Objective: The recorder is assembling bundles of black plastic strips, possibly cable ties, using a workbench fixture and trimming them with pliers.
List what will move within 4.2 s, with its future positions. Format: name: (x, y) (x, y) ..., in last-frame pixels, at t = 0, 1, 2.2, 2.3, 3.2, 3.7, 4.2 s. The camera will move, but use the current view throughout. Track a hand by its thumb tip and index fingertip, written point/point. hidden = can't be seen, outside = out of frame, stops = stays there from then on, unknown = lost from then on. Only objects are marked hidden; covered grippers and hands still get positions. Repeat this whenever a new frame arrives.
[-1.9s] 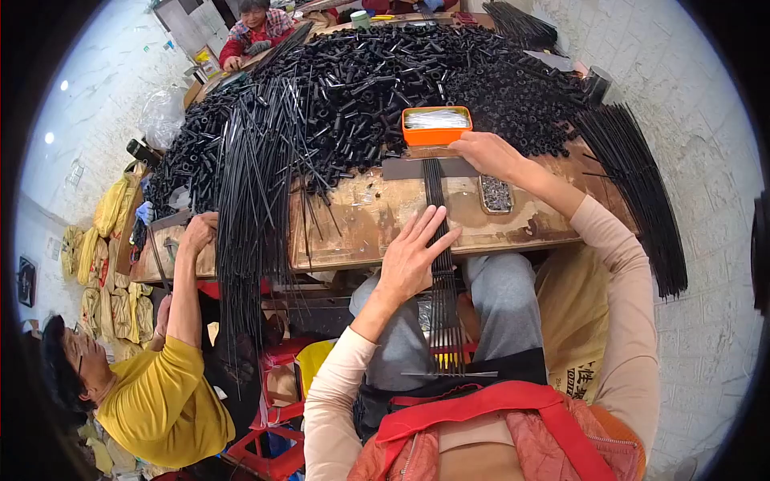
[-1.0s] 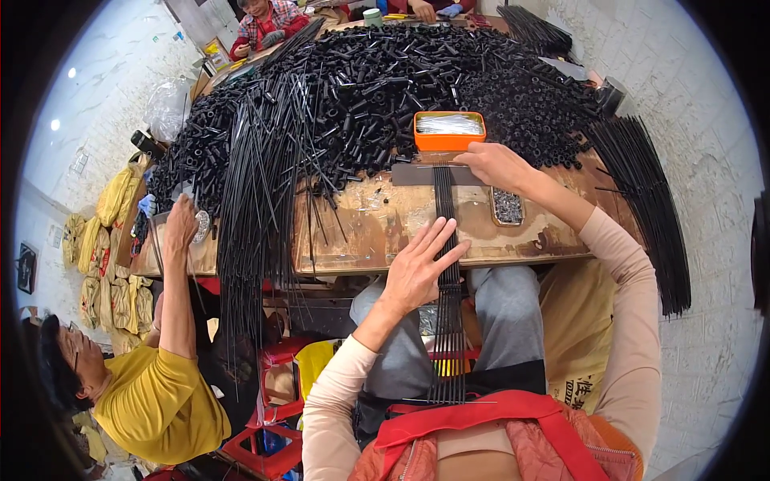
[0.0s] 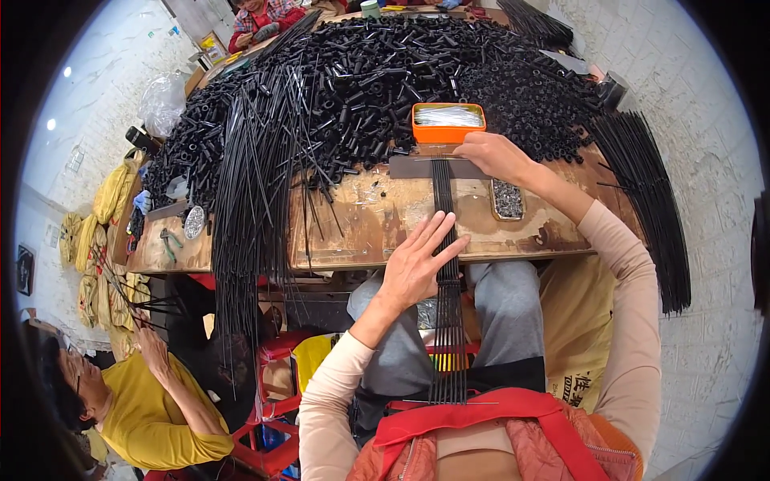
bundle of black ribs: (448, 280) (448, 280) (475, 155) (473, 155) (473, 280) (459, 313) (456, 313)
thin metal wire: (438, 159) (438, 156) hidden hidden hidden (463, 277) hidden
left hand: (431, 267)/(468, 237) (431, 269)/(469, 238) (482, 283)/(478, 299) (474, 275)/(471, 289) (464, 346)/(462, 337) (422, 325)/(426, 308) (434, 281)/(434, 282)
right hand: (467, 155)/(461, 152) (467, 154)/(462, 147) (568, 154)/(618, 43) (552, 193)/(591, 102) (479, 292)/(467, 316) (458, 316)/(449, 311) (447, 309)/(444, 297)

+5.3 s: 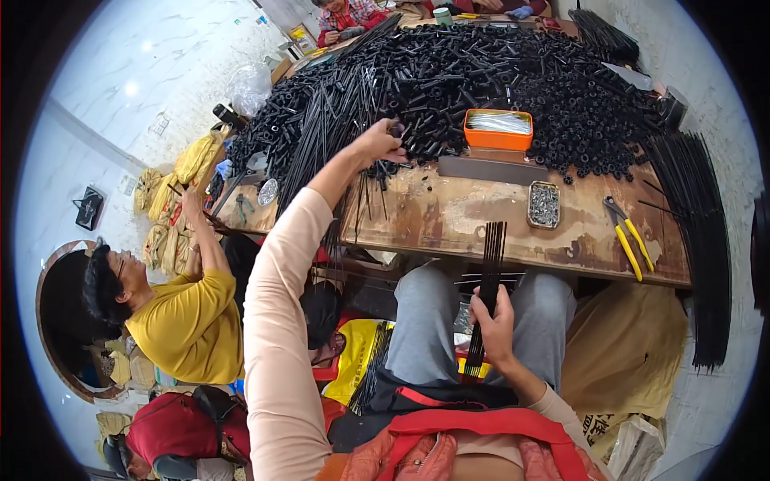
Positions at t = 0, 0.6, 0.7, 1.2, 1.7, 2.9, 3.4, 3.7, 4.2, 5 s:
bundle of black ribs: (487, 296) (476, 305) (468, 312) (450, 370) (453, 367) stops
black plastic tubular runner: (396, 130) (438, 208) (451, 220) (337, 229) (394, 290) (396, 309) (400, 310) (398, 311) (395, 315) (409, 318)
thin metal wire: (491, 274) (478, 277) (469, 283) (444, 305) (451, 305) (455, 302) (457, 302) (457, 302) (454, 302) (461, 300)
left hand: (404, 140)/(402, 129) (450, 214)/(444, 206) (468, 228)/(463, 219) (380, 224)/(396, 217) (410, 274)/(420, 264) (413, 299)/(424, 292) (421, 303)/(432, 292) (421, 306)/(433, 295) (429, 317)/(432, 296) (431, 317)/(445, 301)
right hand: (474, 300)/(478, 295) (469, 304)/(466, 299) (475, 304)/(459, 304) (440, 348)/(440, 344) (443, 345)/(444, 344) (447, 343)/(445, 341) (447, 342)/(447, 338) (445, 342)/(446, 337) (452, 336)/(451, 328) (452, 335)/(446, 329)

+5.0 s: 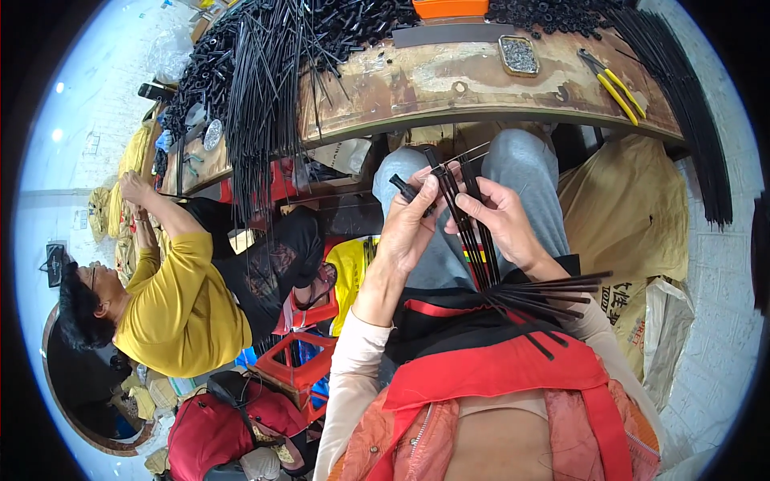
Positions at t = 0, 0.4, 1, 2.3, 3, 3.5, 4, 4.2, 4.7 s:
black plastic tubular runner: (407, 190) (404, 196) (411, 193) (427, 140) (422, 135) (430, 140) (426, 145) stops
left hand: (433, 180)/(441, 164) (425, 184)/(442, 171) (432, 181)/(444, 173) (418, 149)/(424, 133) (426, 149)/(418, 130) (430, 152)/(430, 129) (436, 173)/(402, 131) (428, 174)/(418, 133) (428, 183)/(423, 161)
right hand: (462, 196)/(451, 194) (460, 204)/(449, 202) (463, 202)/(449, 190) (456, 202)/(439, 184) (460, 195)/(444, 180) (463, 194)/(448, 178) (460, 193)/(444, 180) stops

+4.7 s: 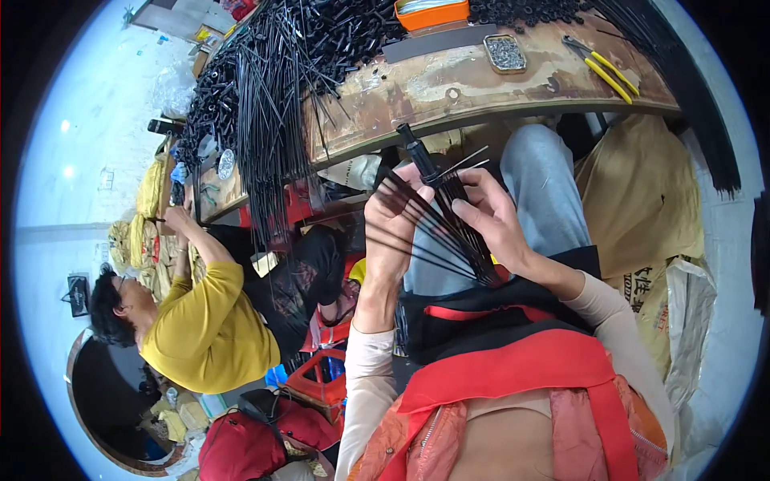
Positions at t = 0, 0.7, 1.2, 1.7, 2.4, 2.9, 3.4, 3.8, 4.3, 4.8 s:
bundle of black ribs: (463, 228) (453, 207) (448, 206) (439, 210) (433, 225) (431, 227) (435, 227) (439, 229) (476, 209) (463, 210)
black plastic tubular runner: (419, 153) (401, 135) (392, 139) (405, 134) (402, 146) (401, 159) (406, 162) (409, 175) (463, 174) (449, 184)
yellow-handled pliers: (599, 65) (599, 65) (599, 65) (599, 65) (599, 65) (599, 65) (599, 65) (599, 65) (593, 63) (571, 169)
thin metal wire: (461, 162) (435, 150) (431, 144) (434, 154) (423, 167) (435, 175) (441, 180) (437, 184) hidden hidden
left hand: (430, 190)/(423, 169) (413, 169)/(417, 148) (409, 169)/(414, 149) (390, 176)/(405, 162) (433, 191)/(428, 174) (443, 197)/(435, 184) (445, 200)/(445, 188) (447, 204)/(451, 196) (495, 210)/(490, 199) (486, 196)/(478, 195)
right hand: (457, 201)/(448, 189) (446, 185)/(433, 182) (442, 181)/(432, 180) (446, 192)/(436, 185) (443, 202)/(444, 188) (449, 211)/(447, 200) (453, 213)/(449, 205) (453, 213)/(429, 210) (595, 108)/(601, 85) (565, 170)/(556, 177)

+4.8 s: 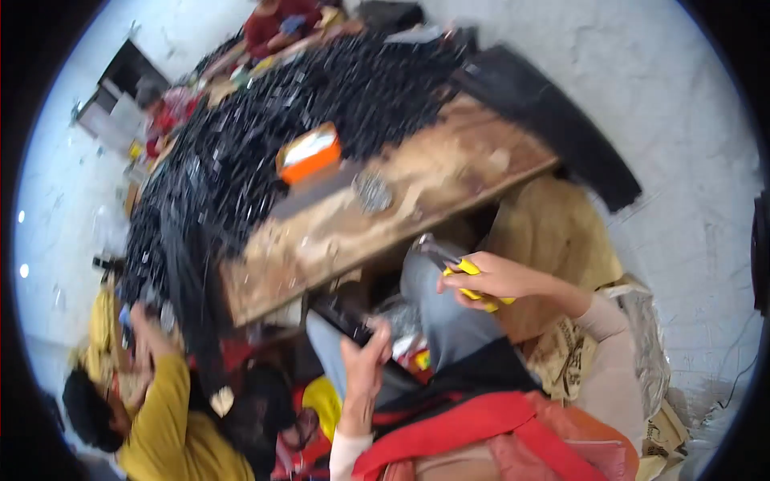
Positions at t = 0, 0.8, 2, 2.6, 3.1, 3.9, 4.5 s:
bundle of black ribs: (367, 342) (366, 365) (379, 364) (349, 368) (358, 372) (352, 377) (355, 358)
black plastic tubular runner: (351, 322) (361, 333) (371, 308) (344, 336) (349, 339) (348, 354) (345, 322)
yellow-handled pliers: (463, 272) (419, 368) (430, 355) (394, 369) (405, 379) (398, 387) (393, 366)
left hand: (383, 326)/(379, 325) (397, 365)/(402, 336) (400, 350)/(408, 324) (376, 362)/(380, 353) (378, 370)/(381, 357) (371, 386)/(377, 370) (376, 348)/(375, 334)
right hand: (451, 282)/(447, 287) (443, 369)/(421, 347) (476, 351)/(446, 336) (420, 368)/(437, 369) (424, 370)/(443, 374) (425, 387)/(456, 400) (414, 365)/(417, 352)

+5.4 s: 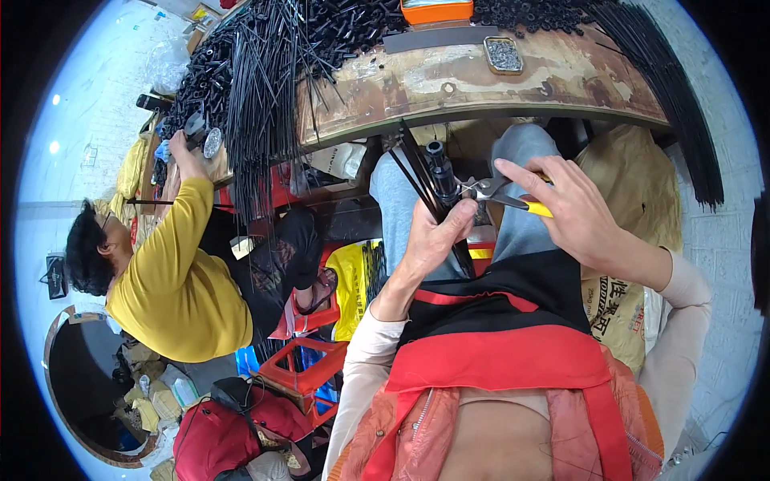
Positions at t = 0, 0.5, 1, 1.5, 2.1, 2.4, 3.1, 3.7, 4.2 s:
black plastic tubular runner: (442, 168) (441, 167) (450, 169) (441, 158) (442, 154) (429, 157) (437, 155) (451, 172) (450, 176)
yellow-handled pliers: (511, 196) (511, 196) (517, 197) (514, 207) (515, 170) (578, 105) (504, 172) (522, 219) (516, 232)
left hand: (471, 201)/(466, 214) (469, 199)/(464, 217) (475, 203)/(471, 209) (463, 188)/(461, 172) (474, 188)/(471, 171) (465, 190)/(465, 181) (468, 186)/(464, 205) (475, 208)/(469, 212) (469, 211)/(475, 172)
right hand: (544, 204)/(508, 165) (538, 204)/(505, 163) (544, 204)/(519, 164) (532, 221)/(521, 192) (531, 195)/(518, 145) (570, 123)/(535, 74) (531, 181)/(488, 142) (521, 245)/(500, 205) (525, 266)/(512, 238)

